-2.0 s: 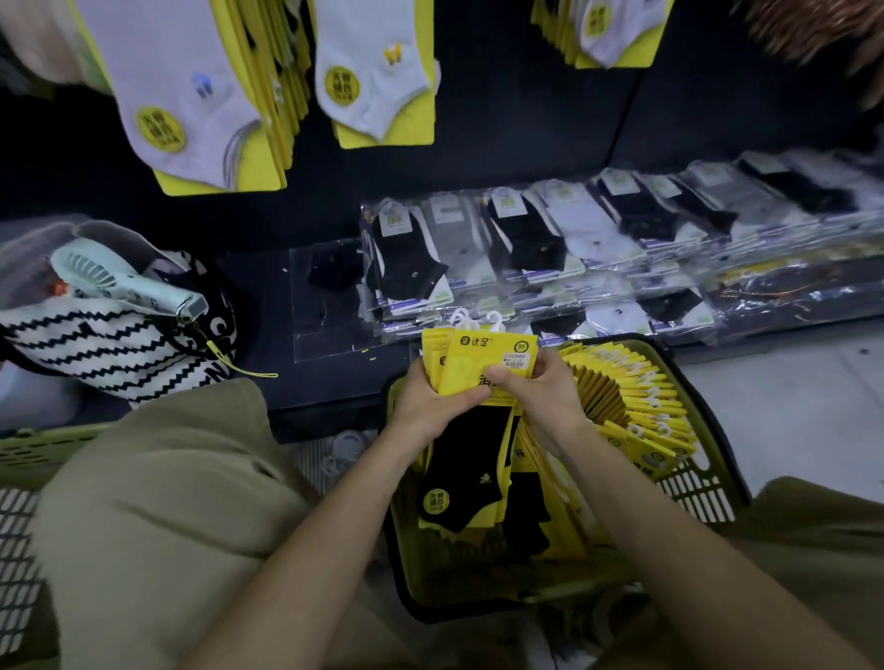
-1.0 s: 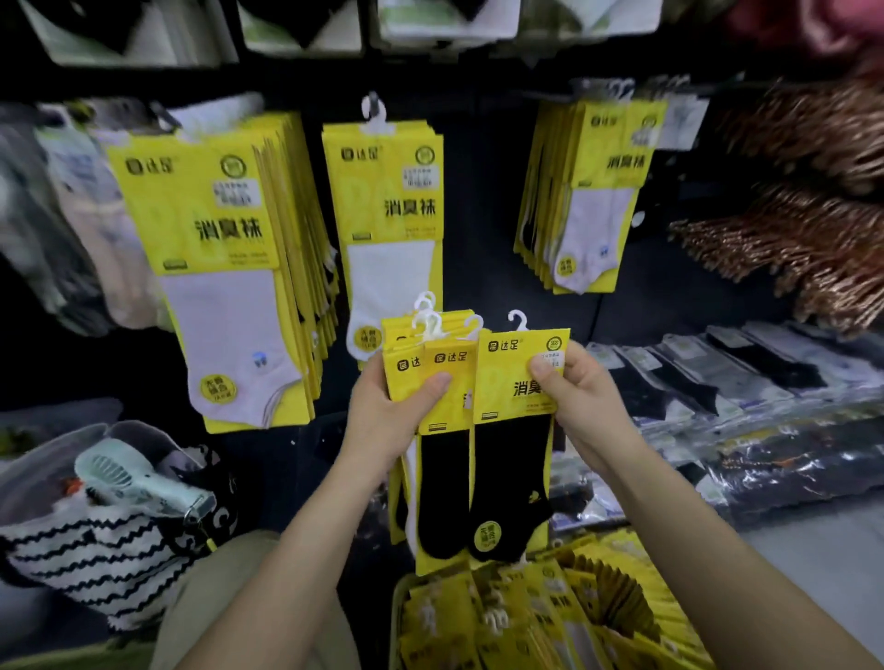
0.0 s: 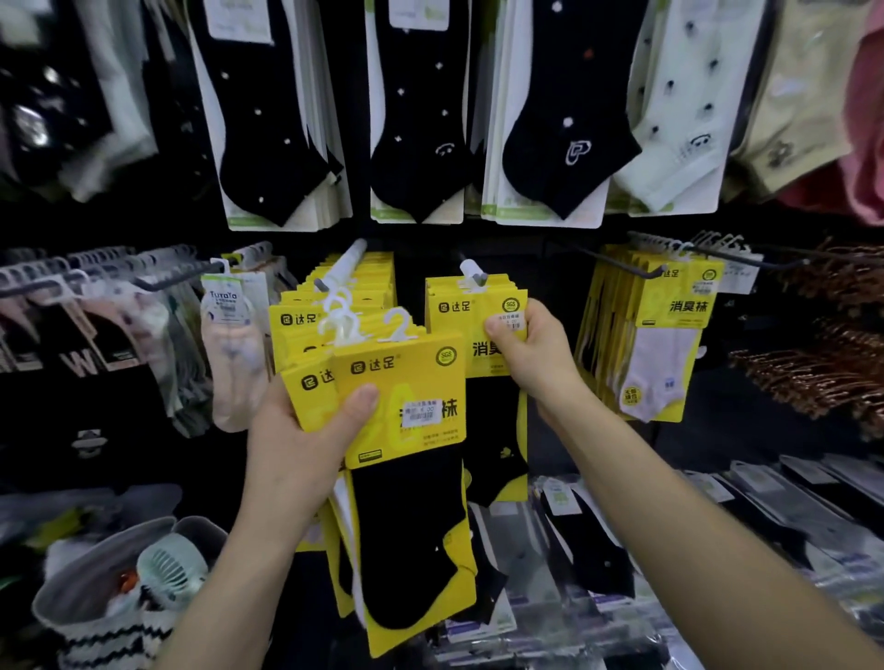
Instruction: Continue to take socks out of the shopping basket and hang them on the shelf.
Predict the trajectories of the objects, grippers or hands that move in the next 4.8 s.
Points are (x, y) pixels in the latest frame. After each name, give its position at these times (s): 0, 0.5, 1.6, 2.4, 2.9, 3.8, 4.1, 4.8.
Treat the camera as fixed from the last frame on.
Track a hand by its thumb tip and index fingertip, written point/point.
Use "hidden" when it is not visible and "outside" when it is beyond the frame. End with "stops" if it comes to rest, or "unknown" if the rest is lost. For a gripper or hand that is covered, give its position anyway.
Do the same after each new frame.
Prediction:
black sock pack with yellow logo: (492, 401) (498, 309) hidden hidden hidden hidden hidden hidden
plain black sock pack: (405, 483) (470, 477) (485, 397) (500, 308) hidden hidden hidden hidden
white butterfly sock pack: hidden hidden (395, 468) (490, 473) (493, 394) (498, 304) hidden hidden
white butterfly sock pack: hidden hidden hidden (425, 475) (382, 463) (490, 478) (504, 433) (498, 366)
black sock pack with yellow logo: hidden hidden hidden hidden hidden (425, 491) (395, 457) (437, 461)
left hand: (369, 387)/(353, 364) (444, 385)/(416, 352) (381, 366)/(360, 351) (442, 360)/(434, 343) (354, 353)/(351, 330) (437, 355)/(436, 338) (359, 347)/(365, 331) (412, 353)/(412, 337)
right hand: (488, 316)/(492, 311) (482, 357)/(489, 339) (487, 298)/(499, 301) (498, 357)/(510, 348) (506, 311)/(515, 301) (498, 342)/(513, 341) (533, 317)/(536, 315) (526, 317)/(544, 316)

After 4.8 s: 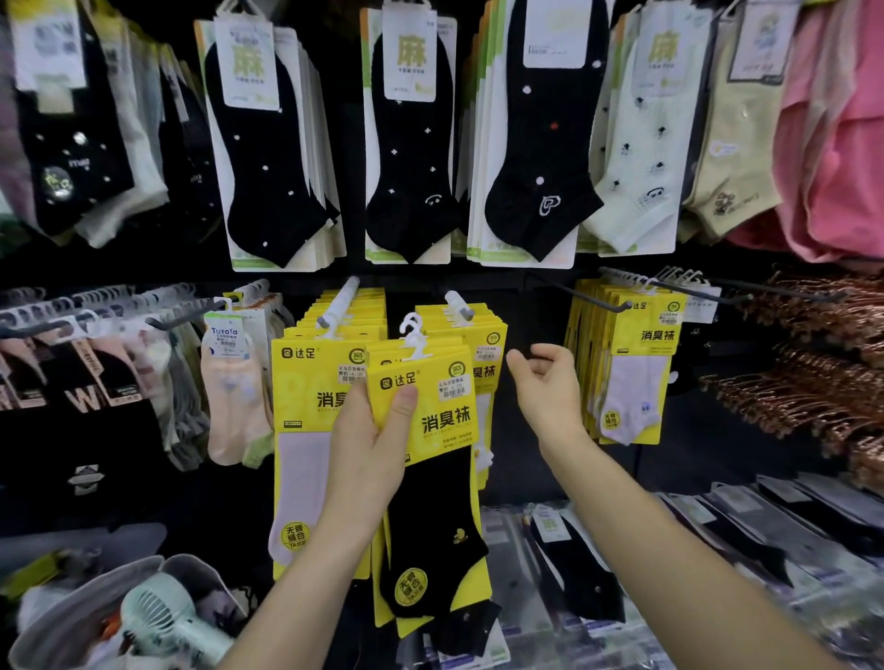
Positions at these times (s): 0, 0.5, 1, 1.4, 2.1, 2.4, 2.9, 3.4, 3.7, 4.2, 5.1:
black sock pack with yellow logo: (431, 483) (479, 481) (475, 443) (486, 417) hidden hidden hidden hidden hidden hidden hidden
black sock pack with yellow logo: hidden (417, 492) (378, 471) (410, 475) (502, 451) (486, 427) (480, 343) hidden hidden hidden hidden
lavender sock pack: hidden hidden hidden hidden (406, 464) (403, 487) (461, 486) (478, 438) (471, 418) stops
left hand: (407, 383)/(407, 369) (426, 367)/(434, 365) (341, 368)/(358, 364) (382, 373)/(395, 374) (355, 374)/(376, 387) (369, 397)/(392, 400) (436, 392)/(450, 399) (441, 372)/(421, 338) (457, 330)/(412, 306) (412, 307)/(448, 316) (410, 312)/(438, 327)
right hand: (510, 348)/(526, 347) (485, 364)/(493, 356) (480, 336)/(487, 332) (490, 335)/(511, 337) (519, 346)/(523, 354) (485, 342)/(492, 349) (490, 378)/(492, 378) (487, 346)/(489, 345) (503, 330)/(506, 338) (525, 298)/(487, 304) (513, 299)/(491, 313)

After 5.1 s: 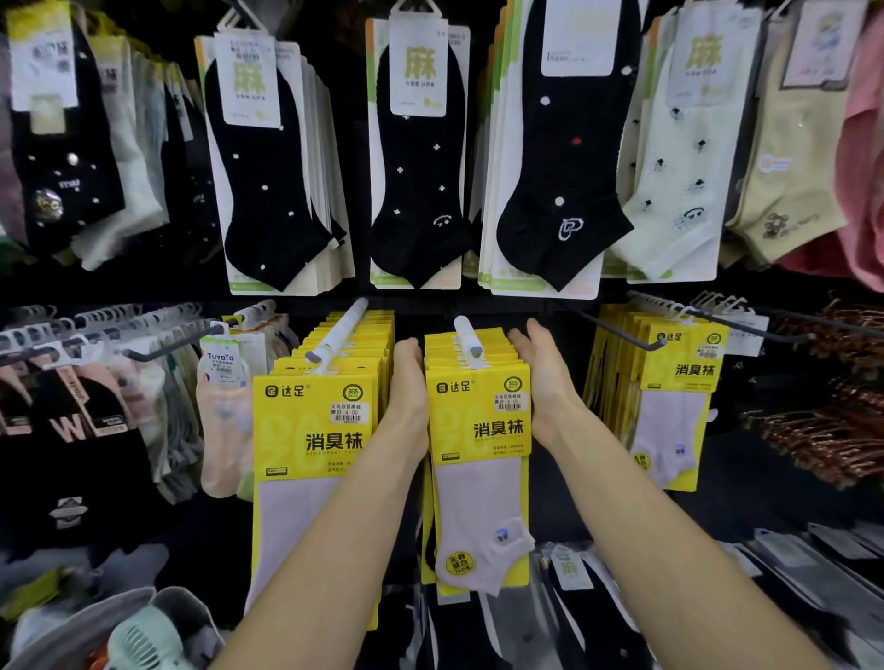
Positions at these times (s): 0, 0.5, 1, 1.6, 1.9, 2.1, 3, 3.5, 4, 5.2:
lavender sock pack: (479, 474) (479, 476) (475, 483) (483, 609) (483, 609) (483, 609) (483, 609) (483, 609) (483, 609) hidden
plain black sock pack: hidden hidden hidden outside outside outside outside outside outside (487, 506)
left hand: (415, 341)/(444, 360) (418, 384)/(468, 394) (416, 411)/(455, 414) outside outside outside outside outside outside (342, 420)/(333, 409)
right hand: (530, 328)/(506, 341) (525, 384)/(489, 398) (517, 414)/(481, 431) outside outside outside outside outside outside (491, 408)/(502, 410)

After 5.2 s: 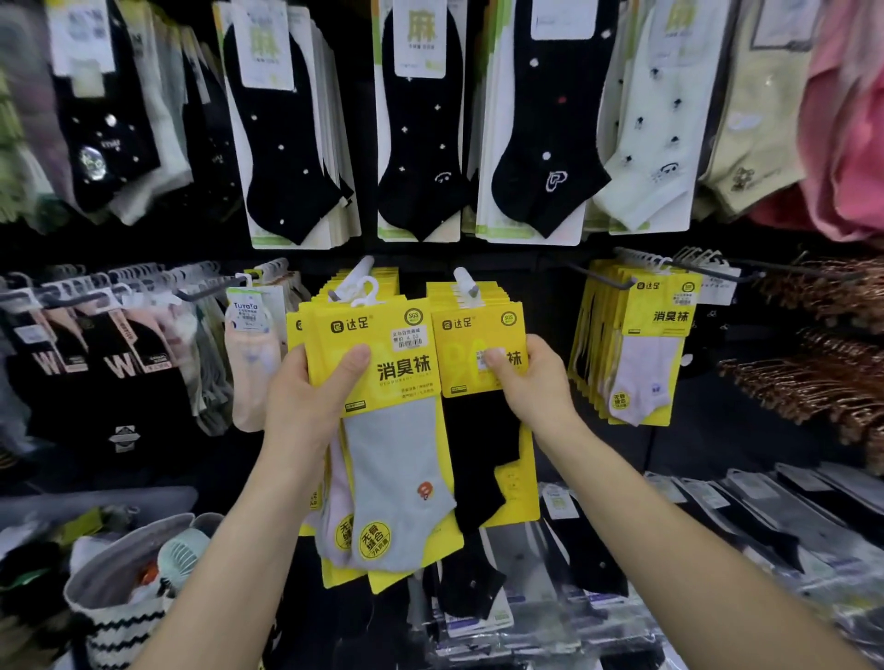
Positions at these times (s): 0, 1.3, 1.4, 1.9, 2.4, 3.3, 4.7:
gray sock pack: (391, 439) (477, 454) (482, 459) (487, 457) (487, 456) (490, 409) hidden
lavender sock pack: (336, 490) (410, 472) (415, 478) (421, 471) (420, 470) (416, 453) (502, 413)
left hand: (363, 346)/(353, 340) (421, 366)/(414, 358) (436, 377)/(418, 363) (453, 385)/(435, 368) (436, 379)/(421, 365) (414, 365)/(396, 352) (440, 355)/(441, 353)
right hand: (487, 344)/(496, 346) (494, 350)/(505, 356) (497, 354)/(510, 358) (481, 329)/(489, 332) (492, 301)/(491, 314) (476, 292)/(487, 310) (468, 338)/(483, 341)

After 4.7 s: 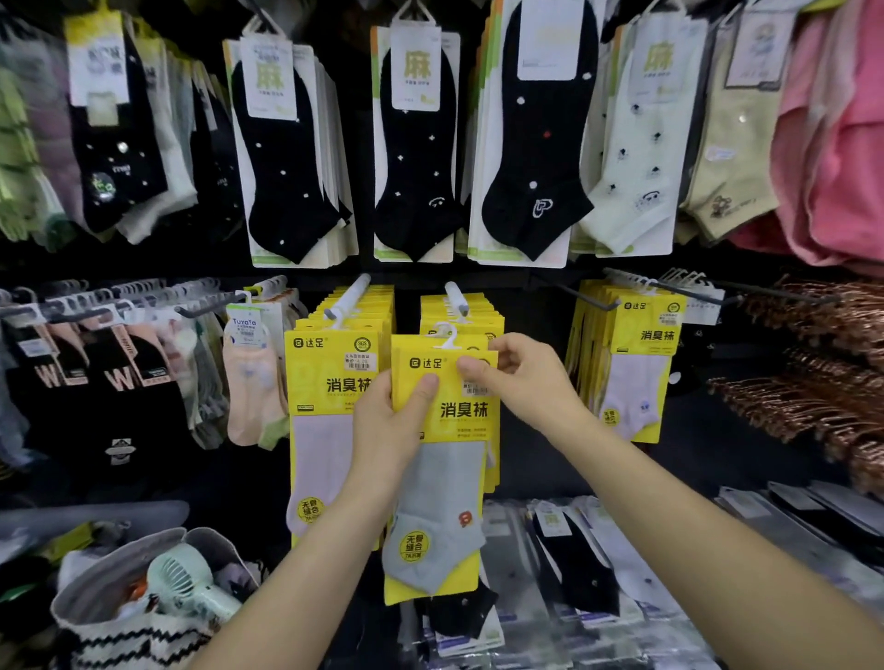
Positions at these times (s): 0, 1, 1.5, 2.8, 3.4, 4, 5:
gray sock pack: (441, 470) (487, 437) (477, 415) hidden hidden hidden hidden
lavender sock pack: hidden (371, 481) (412, 484) (465, 416) (464, 418) (474, 490) (474, 490)
left hand: (431, 371)/(432, 370) (347, 388)/(358, 421) (387, 391)/(396, 417) (461, 361)/(451, 337) (418, 333)/(455, 338) (468, 623)/(456, 595) outside
right hand: (458, 355)/(473, 358) (492, 321)/(494, 330) (491, 324)/(505, 332) (475, 359)/(470, 332) (467, 368)/(476, 333) (552, 618)/(557, 579) outside

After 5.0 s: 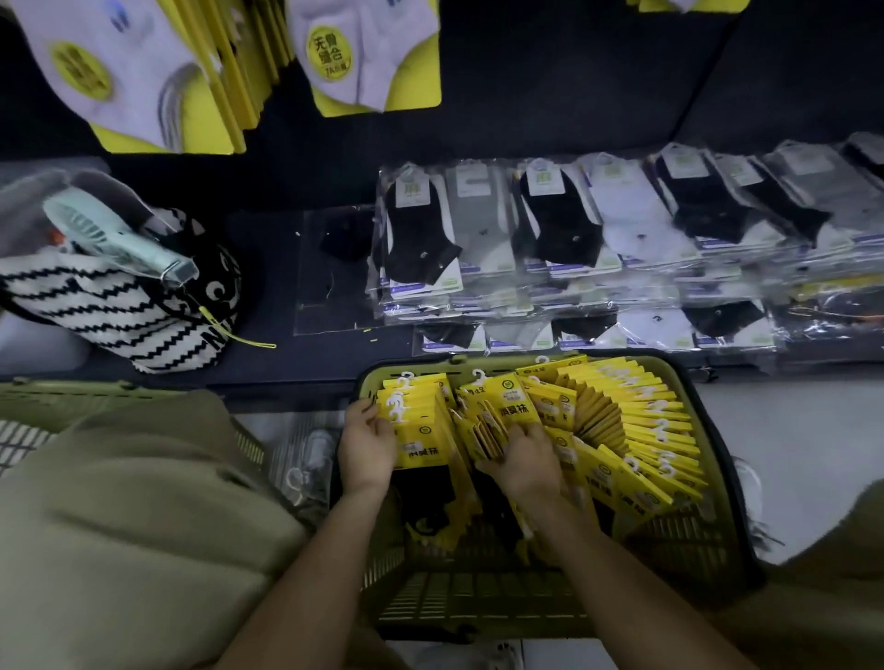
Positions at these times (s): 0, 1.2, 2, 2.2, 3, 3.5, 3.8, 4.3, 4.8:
black sock pack with yellow logo: hidden (462, 487) (439, 450) (431, 428) (403, 195) outside outside outside outside
plain white sock pack: hidden hidden hidden hidden hidden (218, 5) outside outside outside
bunch of sock packs with beige pair: hidden hidden (441, 338) (427, 306) (314, 172) outside outside outside outside
left hand: (379, 419)/(367, 401) (425, 432)/(407, 415) (452, 402)/(431, 368) (440, 369)/(416, 340) (368, 78)/(344, 48) outside outside outside outside
right hand: (479, 462)/(508, 436) (471, 448)/(482, 421) (433, 413)/(455, 367) (424, 382)/(472, 347) outside outside outside outside outside

